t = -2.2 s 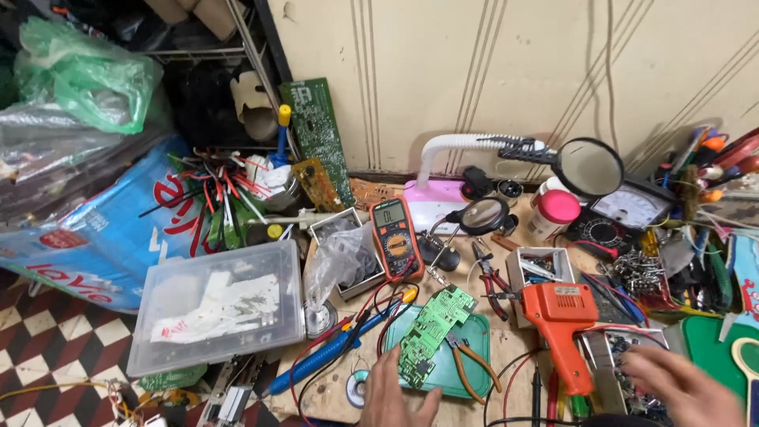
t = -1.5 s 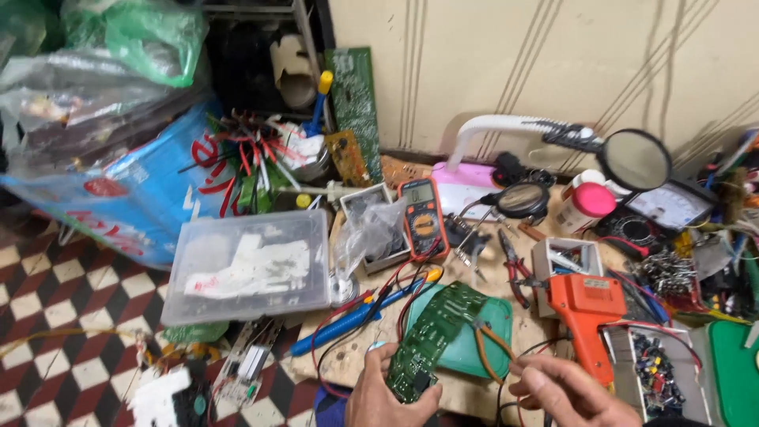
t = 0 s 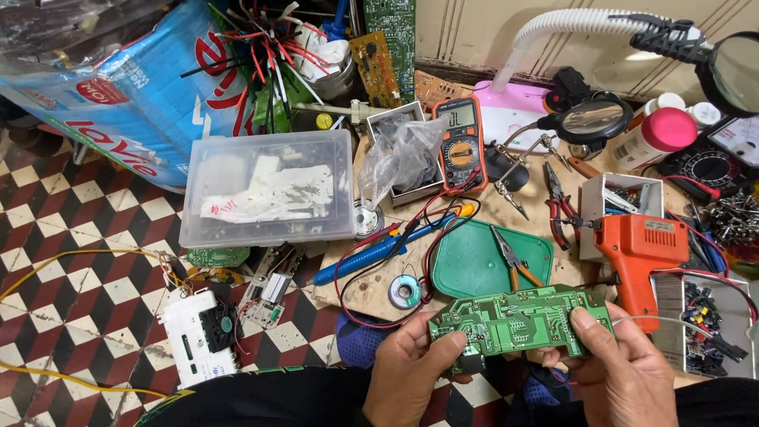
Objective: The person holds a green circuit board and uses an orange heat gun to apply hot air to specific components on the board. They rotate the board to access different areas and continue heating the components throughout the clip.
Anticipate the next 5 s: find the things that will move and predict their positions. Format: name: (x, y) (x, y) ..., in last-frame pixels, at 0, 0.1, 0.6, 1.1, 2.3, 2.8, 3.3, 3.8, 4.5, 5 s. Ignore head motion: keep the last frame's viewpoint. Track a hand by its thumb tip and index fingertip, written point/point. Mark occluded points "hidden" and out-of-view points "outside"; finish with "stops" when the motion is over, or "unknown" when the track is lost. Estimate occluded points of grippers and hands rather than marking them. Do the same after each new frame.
green circuit board: (519, 324) (521, 325) (522, 327) (513, 324) (508, 329) (543, 343) (542, 352) (536, 353) (519, 343) (511, 338)
left hand: (462, 334)/(464, 313) (463, 336)/(464, 315) (461, 336)/(459, 316) (458, 333)/(457, 314) (454, 353)/(447, 304) (468, 343)/(467, 318) (465, 341)/(438, 323) (461, 338)/(452, 315) (458, 337)/(452, 315) (450, 334)/(441, 305)
right hand: (581, 314)/(588, 303) (580, 315)/(588, 303) (581, 317)/(594, 303) (570, 315)/(577, 314) (559, 317)/(548, 307) (601, 343)/(617, 328) (583, 353)/(599, 332) (577, 362)/(590, 335) (579, 348)/(593, 328) (563, 342)/(573, 324)

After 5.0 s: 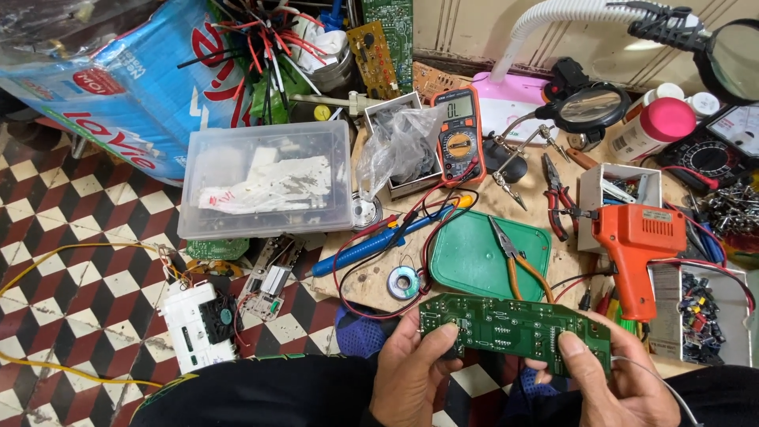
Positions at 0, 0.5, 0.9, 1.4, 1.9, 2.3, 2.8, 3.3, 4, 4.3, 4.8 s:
green circuit board: (514, 330) (509, 327) (502, 326) (496, 320) (509, 318) (530, 324) (527, 330) (526, 326) (509, 317) (507, 316) (502, 324)
left hand: (452, 326)/(443, 297) (448, 324)/(445, 306) (447, 325)/(445, 302) (452, 327)/(453, 303) (444, 324)/(433, 303) (453, 325)/(438, 304) (457, 327)/(427, 311) (458, 326)/(429, 310) (450, 329)/(447, 296) (457, 330)/(451, 297) (457, 325)/(458, 298)
right hand: (566, 333)/(575, 315) (564, 325)/(581, 308) (556, 325)/(567, 309) (546, 319)/(555, 306) (577, 323)/(590, 310) (603, 332)/(617, 314) (593, 349)/(612, 324) (598, 345)/(612, 327) (577, 323)/(579, 317) (569, 321)/(573, 317) (559, 319)/(557, 320)

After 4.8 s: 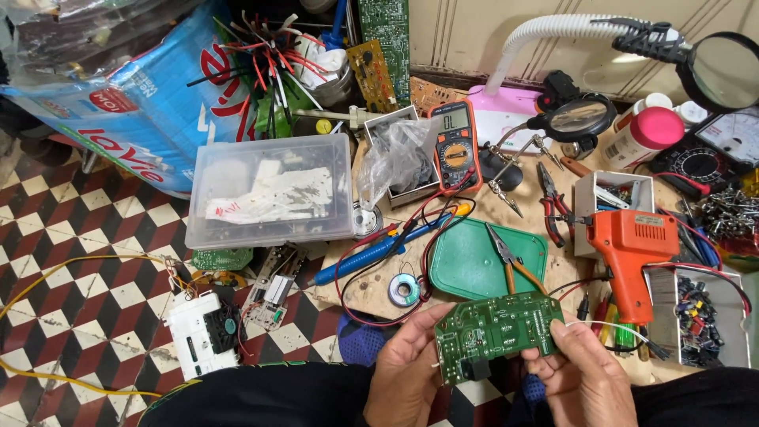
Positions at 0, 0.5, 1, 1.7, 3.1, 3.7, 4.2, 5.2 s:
green circuit board: (498, 331) (480, 325) (523, 319) (518, 324) (520, 304) (527, 305) (531, 309) (560, 295)
left hand: (452, 332)/(454, 306) (445, 326)/(449, 297) (490, 328)/(496, 299) (500, 330)/(497, 303) (458, 328)/(464, 309) (454, 325)/(470, 313) (443, 319)/(478, 312) (448, 325)/(456, 318)
right hand: (554, 326)/(552, 328) (520, 320)/(522, 312) (505, 334)/(502, 330) (492, 327)/(489, 321) (600, 291)/(616, 266) (610, 293)/(630, 271) (623, 300)/(642, 267) (653, 294)/(680, 274)

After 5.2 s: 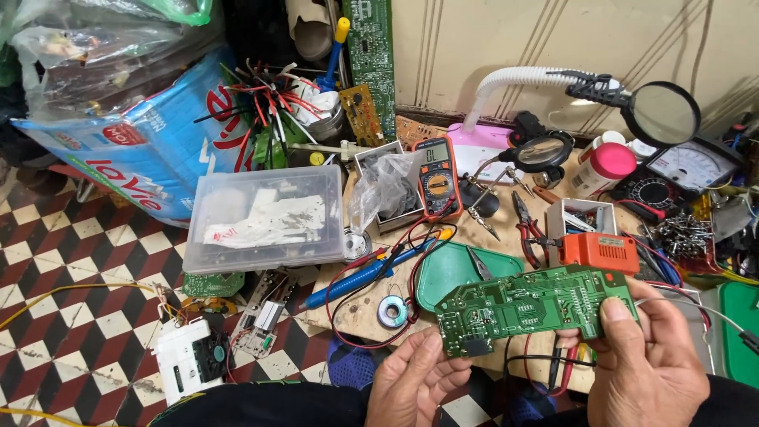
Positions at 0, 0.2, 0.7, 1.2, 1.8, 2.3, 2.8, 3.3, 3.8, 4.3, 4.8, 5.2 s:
green circuit board: (534, 306) (529, 306) (522, 313) (522, 314) (512, 314) (508, 313) (500, 313) (487, 316) (490, 318) (486, 316) (479, 303) (465, 287)
left hand: (435, 337)/(442, 332) (429, 334)/(434, 318) (456, 330)/(454, 303) (456, 330)/(456, 306) (451, 328)/(449, 302) (448, 325)/(450, 304) (443, 326)/(442, 303) (429, 329)/(421, 304) (424, 331)/(421, 305) (427, 332)/(423, 307) (421, 315)/(421, 304) (426, 310)/(410, 308)
right hand: (611, 301)/(634, 284) (609, 302)/(625, 284) (594, 305)/(612, 283) (591, 308)/(612, 288) (579, 312)/(599, 290) (575, 304)/(585, 290) (566, 306)/(572, 292) (553, 309)/(556, 294) (560, 316)/(565, 296) (552, 311)/(558, 297) (531, 309)/(540, 289) (517, 336)/(527, 309)

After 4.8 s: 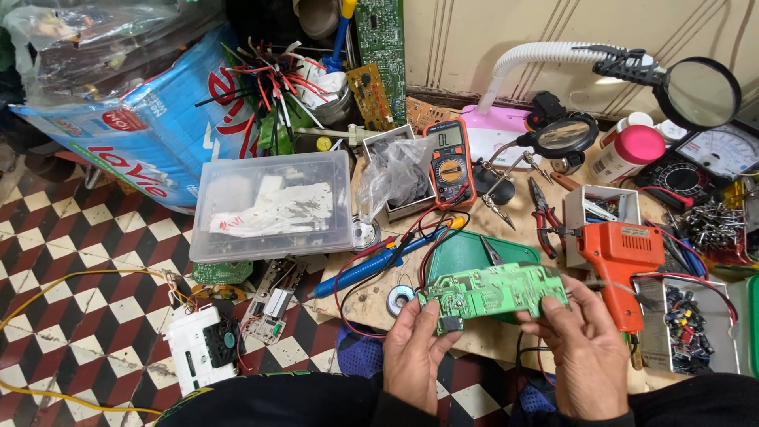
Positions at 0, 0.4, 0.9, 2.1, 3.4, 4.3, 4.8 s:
green circuit board: (492, 293) (478, 275) stops
orange heat gun: (619, 261) (619, 261) (619, 261) (619, 261) (619, 261) (707, 278) outside
left hand: (432, 305)/(431, 293) (437, 299)/(420, 295) (437, 302)/(414, 288) (415, 301)/(420, 295) (435, 304)/(437, 300) (426, 297)/(422, 298) (420, 298)/(411, 297)
right hand: (548, 300)/(558, 279) (533, 328)/(543, 300) (493, 342)/(491, 322) (467, 319)/(459, 308) (628, 285)/(630, 286) (648, 305)/(636, 326) (693, 308)/(685, 326)

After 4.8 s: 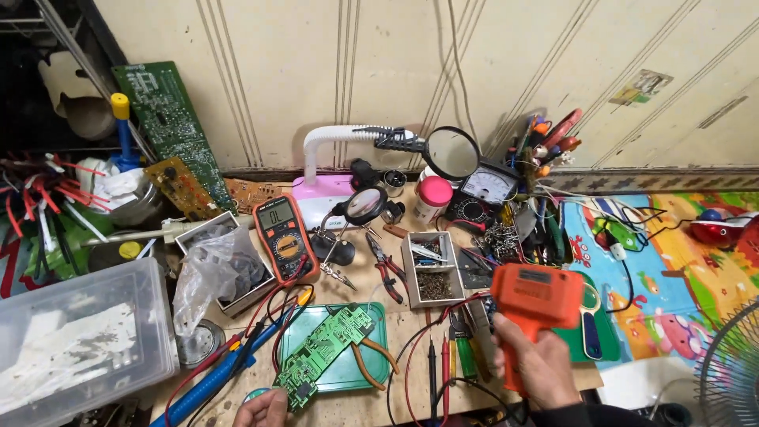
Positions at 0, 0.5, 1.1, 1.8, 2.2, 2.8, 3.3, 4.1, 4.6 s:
orange heat gun: (534, 308) (492, 297) (486, 297) (488, 301) (448, 356) (394, 374) (387, 379) (389, 382) (394, 391)
left hand: (285, 390)/(276, 392) (280, 393)/(272, 395) (279, 395)/(273, 396) (281, 397)/(282, 396) (288, 397)/(290, 400) (287, 392)/(288, 395) (285, 391)/(289, 392) (300, 393)/(301, 397) (301, 391)/(299, 398)
right hand: (496, 321)/(497, 337) (462, 315)/(466, 335) (457, 315)/(459, 330) (459, 313)/(463, 334) (422, 370)/(429, 382) (379, 403)/outside (370, 410)/outside (371, 413)/outside (376, 419)/outside

